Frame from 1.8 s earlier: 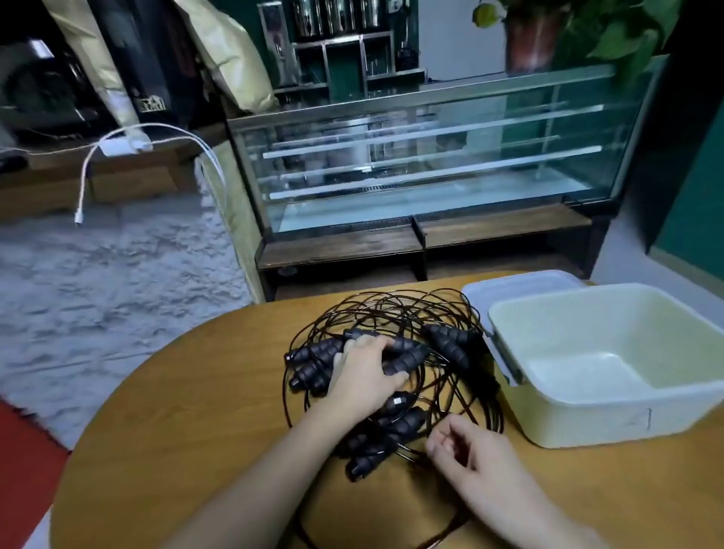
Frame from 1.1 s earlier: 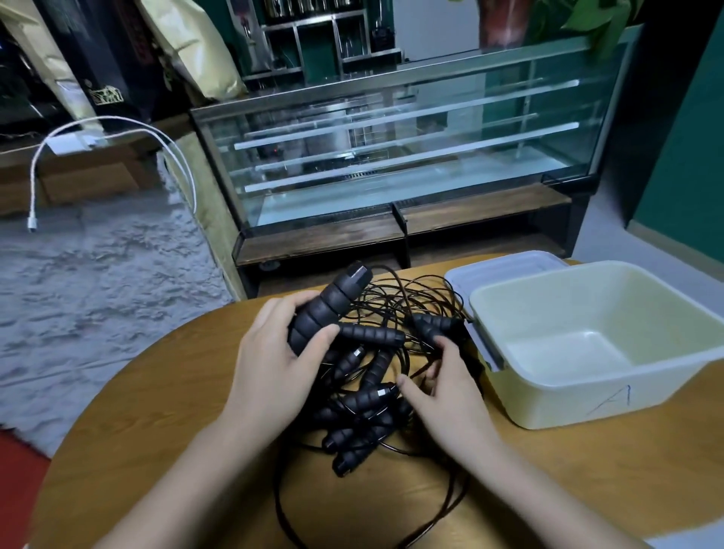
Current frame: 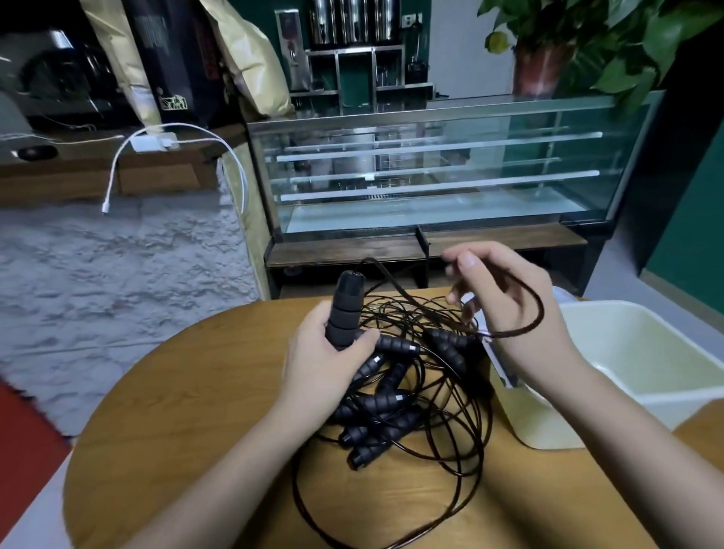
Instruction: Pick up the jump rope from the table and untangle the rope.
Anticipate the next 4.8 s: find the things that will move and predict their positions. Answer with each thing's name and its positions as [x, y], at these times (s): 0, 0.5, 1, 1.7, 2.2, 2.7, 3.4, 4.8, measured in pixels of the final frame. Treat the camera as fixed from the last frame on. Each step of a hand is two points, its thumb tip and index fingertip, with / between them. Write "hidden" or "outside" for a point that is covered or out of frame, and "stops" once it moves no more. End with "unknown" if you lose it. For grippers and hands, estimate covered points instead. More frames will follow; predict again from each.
black jump rope with foam handles: [346, 315] [350, 288] [328, 296] [415, 320] [380, 266] [357, 257] [366, 265] [377, 281]
left hand: [374, 333]/[359, 323] [385, 295]/[364, 297] [365, 307]/[355, 306] [446, 332]/[438, 337] [423, 279]/[419, 297] [401, 273]/[398, 261] [403, 277]/[399, 282] [429, 293]/[411, 268]
right hand: [465, 257]/[445, 258] [407, 339]/[417, 298] [409, 381]/[403, 391] [426, 296]/[416, 305] [424, 342]/[420, 324] [440, 283]/[433, 295] [431, 282]/[427, 262] [430, 290]/[407, 281]

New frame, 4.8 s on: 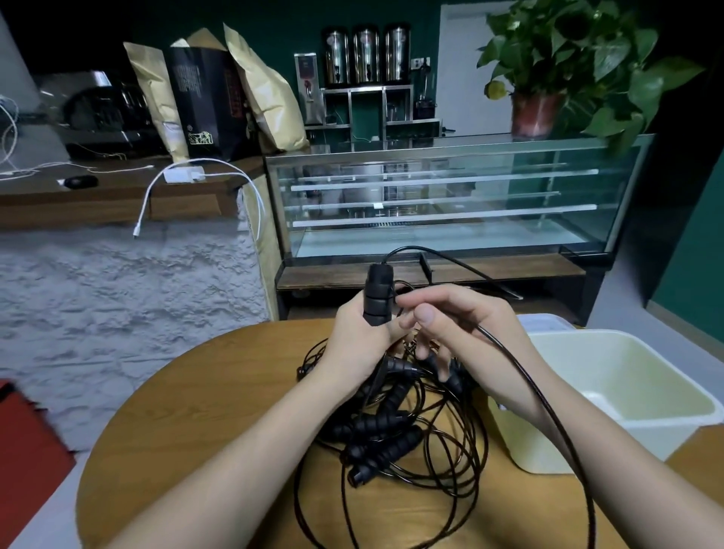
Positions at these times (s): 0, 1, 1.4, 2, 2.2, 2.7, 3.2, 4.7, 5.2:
black jump rope with foam handles: [378, 303] [364, 314] [328, 308] [344, 329] [350, 326] [383, 310] [364, 282] [378, 304] [334, 263]
left hand: [423, 316]/[409, 293] [406, 300]/[395, 314] [374, 313]/[359, 334] [387, 343]/[369, 355] [392, 329]/[382, 342] [416, 322]/[411, 332] [405, 265]/[403, 276] [410, 320]/[392, 323] [374, 260]/[365, 269]
right hand: [422, 312]/[402, 304] [411, 351]/[436, 346] [430, 337]/[441, 354] [441, 326]/[456, 338] [421, 320]/[434, 340] [414, 259]/[445, 309] [375, 371]/[375, 377] [414, 247]/[398, 266] [393, 332]/[391, 316]

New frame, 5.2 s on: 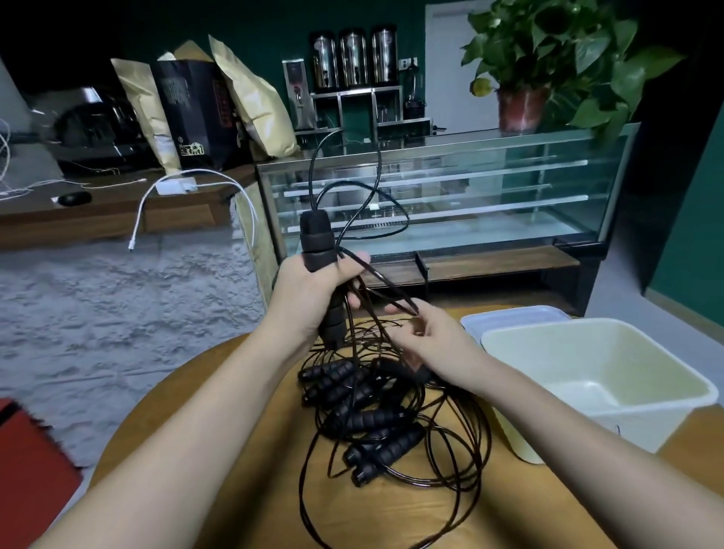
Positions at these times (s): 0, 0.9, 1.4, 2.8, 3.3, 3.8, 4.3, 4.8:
black jump rope with foam handles: [325, 266] [333, 291] [369, 283] [364, 284] [387, 312] [420, 518] outside outside
left hand: [363, 261]/[355, 270] [383, 313]/[365, 279] [414, 288]/[406, 283] [397, 282]/[393, 292] [436, 303]/[416, 324] [483, 446]/[478, 515] outside unknown
right hand: [387, 331]/[384, 316] [389, 271]/[382, 259] [399, 261]/[377, 262] [398, 196]/[386, 221] [402, 172]/[393, 207] [537, 400]/[492, 388] outside outside

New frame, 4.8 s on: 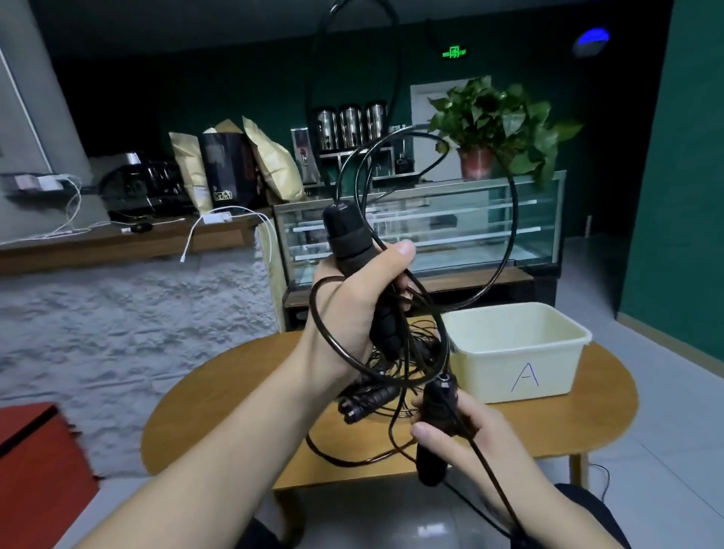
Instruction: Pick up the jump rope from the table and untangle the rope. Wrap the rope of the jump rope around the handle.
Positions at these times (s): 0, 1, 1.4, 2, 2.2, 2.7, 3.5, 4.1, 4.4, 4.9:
black jump rope with foam handles: [379, 311] [453, 368] [435, 394] [433, 375] [435, 382] [442, 402] [428, 423] [448, 498] [413, 445] [400, 411]
left hand: [408, 250]/[405, 265] [454, 374]/[444, 351] [412, 402]/[409, 369] [440, 370]/[445, 348] [449, 370]/[458, 345] [472, 430]/[477, 367] [470, 451]/[469, 418] [476, 531]/[512, 513] [441, 481]/[436, 479] [380, 423]/[393, 391]
right hand: [413, 426]/[415, 409] [500, 410]/[486, 373] [486, 373]/[499, 391] [434, 335]/[436, 382] [437, 343]/[443, 389] [456, 374]/[465, 410] [491, 359]/[473, 365] [431, 433]/[421, 418] [443, 441]/[443, 448] [427, 420]/[442, 427]

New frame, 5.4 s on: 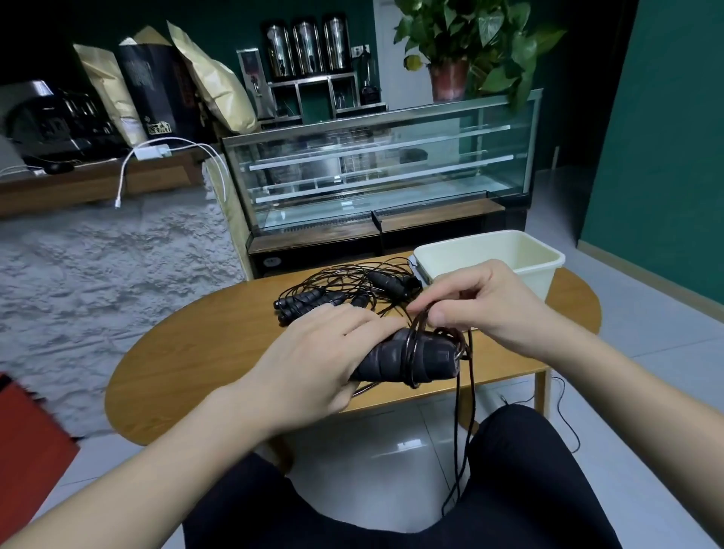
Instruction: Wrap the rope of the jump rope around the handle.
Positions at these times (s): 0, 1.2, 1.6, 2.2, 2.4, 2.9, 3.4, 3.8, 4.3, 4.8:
black jump rope with foam handles: [396, 355] [390, 351] [406, 363] [393, 308] [384, 293] [385, 319] [398, 349] [406, 351] [400, 351] [406, 345]
left hand: [356, 361]/[399, 321] [354, 359]/[386, 319] [364, 375]/[394, 339] [356, 340]/[371, 290] [345, 324]/[357, 287] [341, 346]/[362, 317] [367, 336]/[386, 319] [379, 337]/[384, 327] [351, 364]/[380, 347] [371, 340]/[382, 327]
right hand: [424, 315]/[412, 303] [417, 348]/[427, 358] [420, 332]/[423, 332] [414, 329]/[405, 373] [387, 363]/[376, 369] [407, 320]/[418, 341] [410, 289]/[400, 292] [409, 302]/[398, 311] [419, 268]/[423, 279] [405, 290]/[403, 301]

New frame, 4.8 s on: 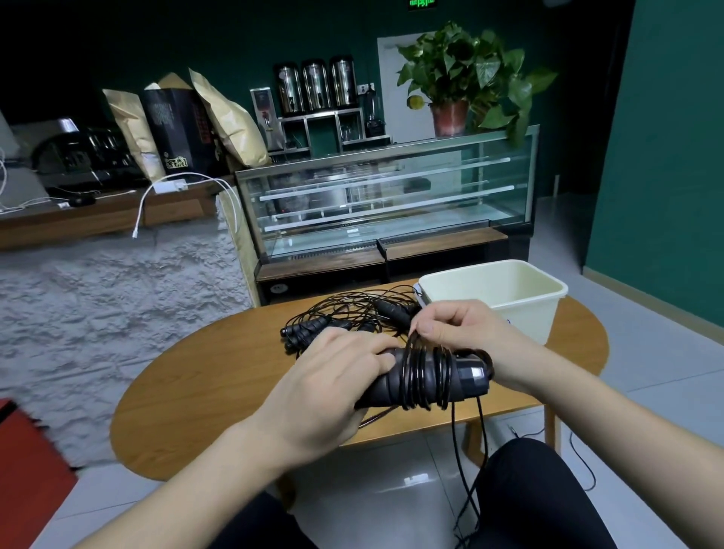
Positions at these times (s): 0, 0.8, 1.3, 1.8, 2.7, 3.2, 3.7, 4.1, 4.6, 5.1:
black jump rope with foam handles: [413, 378] [396, 338] [424, 387] [429, 399] [402, 367] [441, 399] [420, 354] [412, 355] [440, 397] [425, 366]
left hand: [378, 373]/[389, 361] [359, 378]/[377, 337] [389, 372]/[401, 355] [389, 385]/[394, 373] [377, 374]/[391, 352] [392, 403]/[402, 368] [371, 373]/[385, 343] [367, 366]/[382, 344] [392, 396]/[397, 376] [383, 386]/[380, 354]
right hand: [412, 324]/[409, 335] [402, 405]/[404, 421] [416, 360]/[406, 349] [418, 355]/[402, 360] [420, 378]/[425, 381] [419, 338]/[413, 342] [406, 404]/[420, 423] [394, 412]/[414, 426] [415, 344]/[404, 340] [415, 396]/[421, 412]

